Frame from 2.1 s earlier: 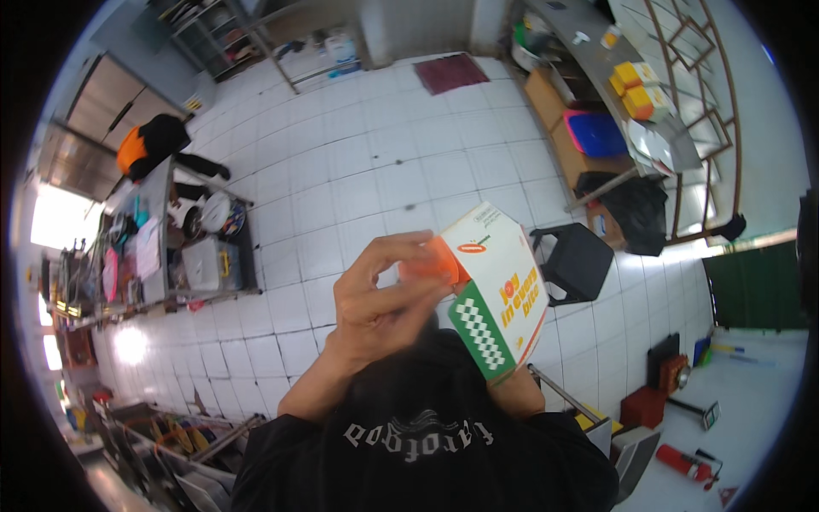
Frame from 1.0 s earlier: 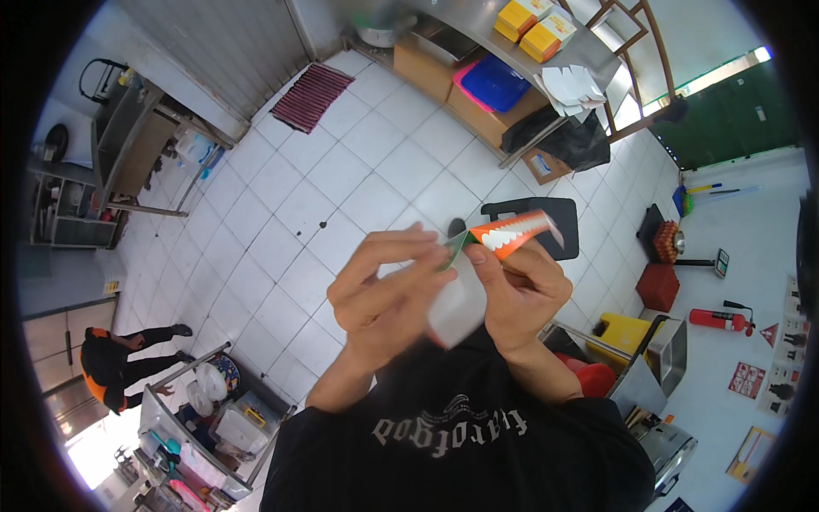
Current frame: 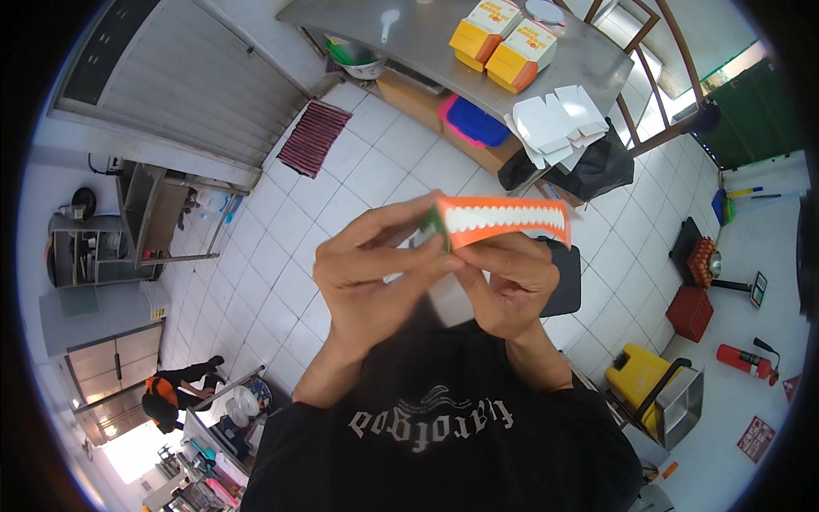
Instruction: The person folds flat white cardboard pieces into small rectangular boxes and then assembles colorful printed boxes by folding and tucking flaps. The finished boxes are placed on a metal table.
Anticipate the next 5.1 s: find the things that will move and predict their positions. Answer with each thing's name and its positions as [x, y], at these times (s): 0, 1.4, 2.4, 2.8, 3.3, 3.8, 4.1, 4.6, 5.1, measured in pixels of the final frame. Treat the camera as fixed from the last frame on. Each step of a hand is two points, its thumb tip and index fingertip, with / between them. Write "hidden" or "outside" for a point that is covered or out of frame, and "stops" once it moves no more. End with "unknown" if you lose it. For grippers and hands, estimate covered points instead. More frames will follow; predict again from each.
printed cardboard burger box: [480, 243] outside outside [518, 51] [507, 69] [544, 70] [560, 70] [523, 46] [523, 43]
left hand: [448, 259]/[442, 242] [410, 25]/[396, 14] [513, 40]/[505, 42] [454, 57]/[477, 88] [489, 104]/[486, 109] [531, 132]/[520, 117] [540, 120]/[509, 87] [493, 86]/[496, 87] [500, 84]/[486, 90]
right hand: [453, 261]/[448, 241] [397, 8]/outside [513, 52]/[515, 34] [502, 82]/[489, 61] [518, 36]/[527, 56] [541, 51]/[541, 62] [540, 65]/[532, 59] [530, 89]/[524, 81] [543, 51]/[540, 41]

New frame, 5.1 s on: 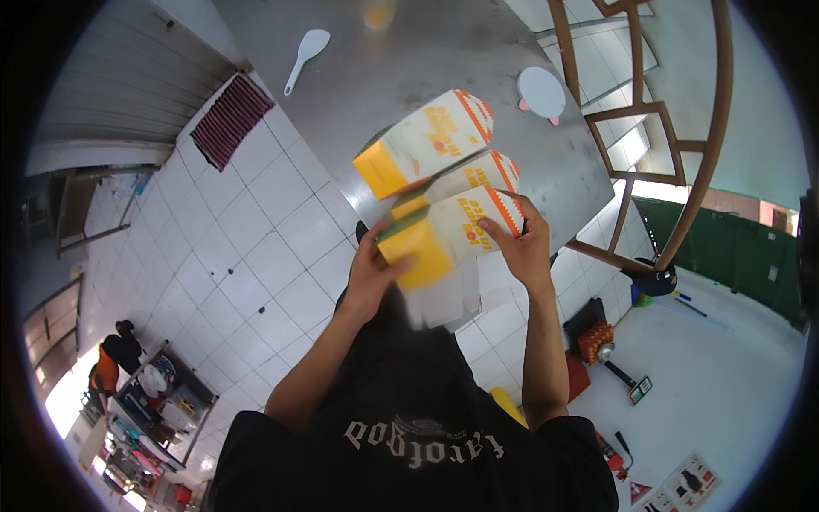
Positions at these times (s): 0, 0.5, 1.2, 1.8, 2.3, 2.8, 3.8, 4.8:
printed cardboard burger box: [448, 234] [456, 194] [467, 193] [459, 201] stops
printed cardboard burger box: [444, 297] [444, 297] [444, 297] [466, 280] [459, 285] [461, 289] outside outside
left hand: [399, 248]/[389, 224] [443, 207]/[403, 200] [425, 186]/[389, 197] [419, 281]/[412, 244] [422, 282]/[408, 247] [428, 281]/[413, 247] [344, 450]/[344, 470] outside
right hand: [482, 221]/[492, 194] [478, 187]/[502, 154] [488, 279]/[525, 268] [500, 269]/[509, 268] [484, 249]/[493, 227] [493, 246]/[491, 241] [410, 484]/[420, 475] outside/[301, 511]

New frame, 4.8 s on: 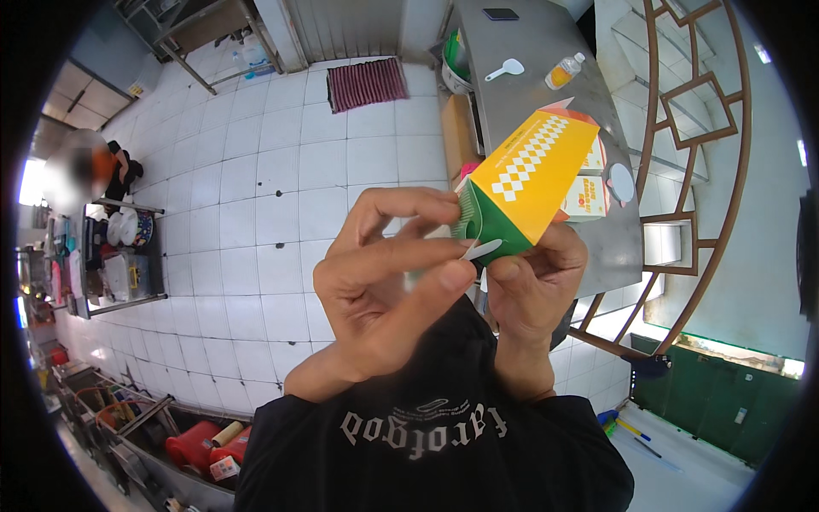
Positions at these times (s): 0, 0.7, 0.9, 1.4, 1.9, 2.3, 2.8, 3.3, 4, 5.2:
printed cardboard burger box: [525, 186] [571, 205] [529, 193] [487, 186] [474, 179] [467, 188] [461, 201] [514, 205] [480, 196] [427, 271]
left hand: [456, 278]/[462, 250] [553, 260]/[564, 235] [524, 234]/[514, 229] [496, 242]/[465, 258] [496, 234]/[495, 208] [499, 245]/[495, 217] [491, 242]/[489, 218] [477, 263]/[516, 230] [463, 227]/[438, 190] [455, 254]/[452, 227]
right hand: [481, 274]/[499, 234] [544, 276]/[563, 242] [538, 263]/[551, 210] [536, 224]/[547, 211] [531, 239]/[537, 214] [530, 241]/[529, 219] [512, 235]/[515, 213] [557, 218]/[571, 222] [520, 239]/[535, 231] [502, 248]/[507, 232]

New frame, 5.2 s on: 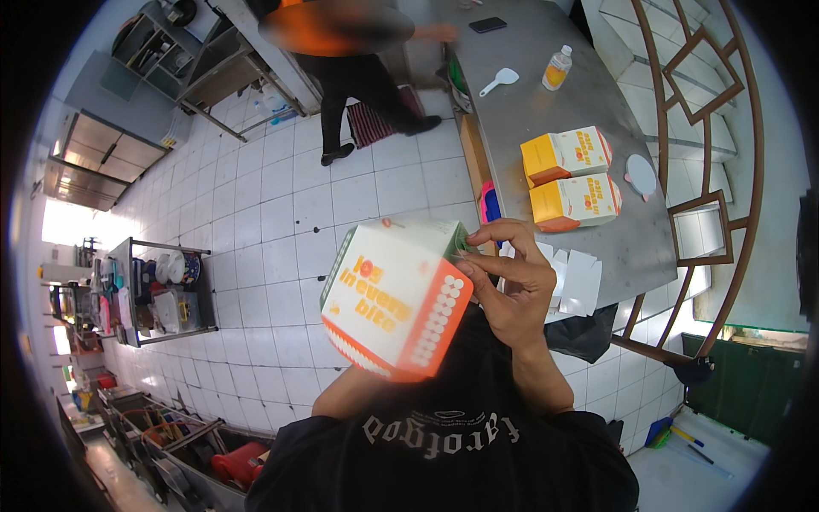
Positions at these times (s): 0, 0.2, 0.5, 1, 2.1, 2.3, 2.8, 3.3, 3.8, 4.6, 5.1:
printed cardboard burger box: [397, 294] [404, 290] [452, 304] [450, 272] [511, 295] [511, 287] [488, 265] [459, 250] [443, 293] [460, 291] [459, 287]
left hand: [424, 277]/[417, 253] [422, 270]/[413, 247] [412, 261]/[400, 241] [394, 260]/[401, 254] [426, 310]/[429, 299] [433, 309]/[438, 299] [445, 277]/[440, 270] [429, 285]/[440, 276] [410, 295]/[407, 285] [429, 329]/[423, 309] [434, 301]/[430, 283]
right hand: [460, 268]/[462, 252] [467, 265]/[472, 247] [474, 259]/[482, 241] [497, 274]/[471, 234] [491, 255]/[512, 212] [492, 258]/[513, 213] [477, 270]/[503, 220] [406, 296]/[399, 270] [449, 289]/[452, 262] [437, 312]/[446, 292] [446, 297]/[453, 280]

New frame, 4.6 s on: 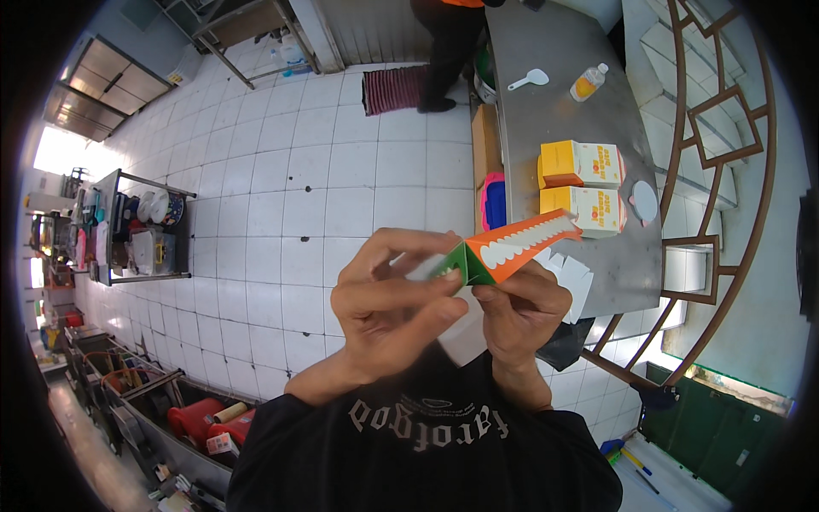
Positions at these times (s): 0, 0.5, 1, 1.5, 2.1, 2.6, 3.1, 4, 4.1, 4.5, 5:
printed cardboard burger box: [493, 271] [487, 268] [502, 265] [506, 249] [498, 248] [502, 257] [509, 253] [484, 250] [485, 251] [492, 248] [507, 245]
left hand: [458, 306]/[456, 283] [462, 278]/[462, 258] [463, 282]/[455, 266] [451, 289]/[457, 272] [455, 279]/[448, 264] [463, 297]/[448, 277] [458, 305]/[454, 285] [465, 284]/[450, 269] [463, 282]/[448, 267] [456, 285]/[448, 263] [458, 293]/[452, 280]
right hand: [459, 290]/[474, 271] [467, 276]/[480, 260] [459, 288]/[478, 262] [460, 292]/[475, 264] [475, 287]/[485, 253] [466, 302]/[480, 254] [458, 299]/[468, 278] [472, 290]/[471, 267] [473, 287]/[473, 263] [465, 280]/[477, 257] [483, 297]/[490, 260]

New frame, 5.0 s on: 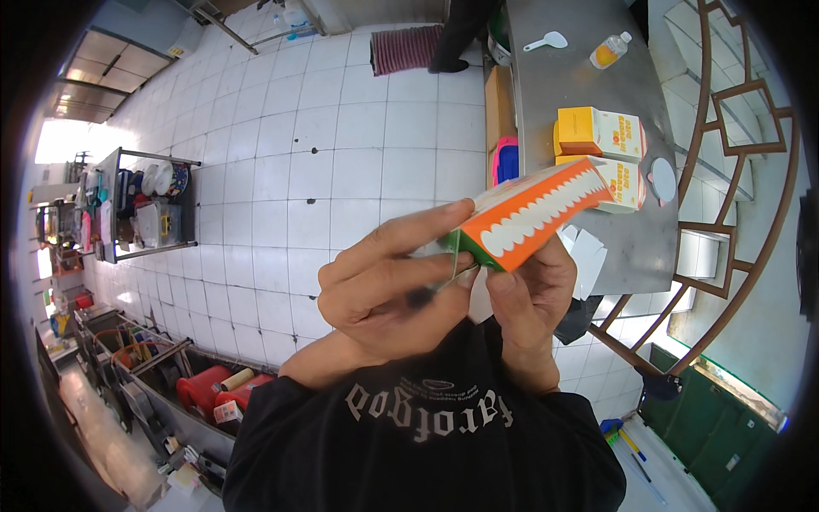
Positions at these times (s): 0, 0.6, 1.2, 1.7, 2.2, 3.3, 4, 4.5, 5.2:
printed cardboard burger box: [518, 220] [528, 213] [541, 214] [508, 231] [450, 202] [400, 193] [441, 211] [416, 286] [457, 253]
left hand: [459, 272]/[452, 259] [469, 282]/[458, 268] [486, 297]/[470, 269] [460, 267]/[443, 253] [383, 186]/[358, 196] [453, 234]/[450, 210] [390, 205]/[399, 180] [411, 205]/[409, 227] [426, 272]/[434, 241]
right hand: [488, 279]/[498, 237] [496, 273]/[498, 231] [472, 260]/[482, 249] [468, 276]/[465, 252] [513, 192]/[522, 175] [470, 239]/[463, 225] [467, 195]/[483, 178] [433, 213]/[439, 221] [528, 188]/[517, 217]

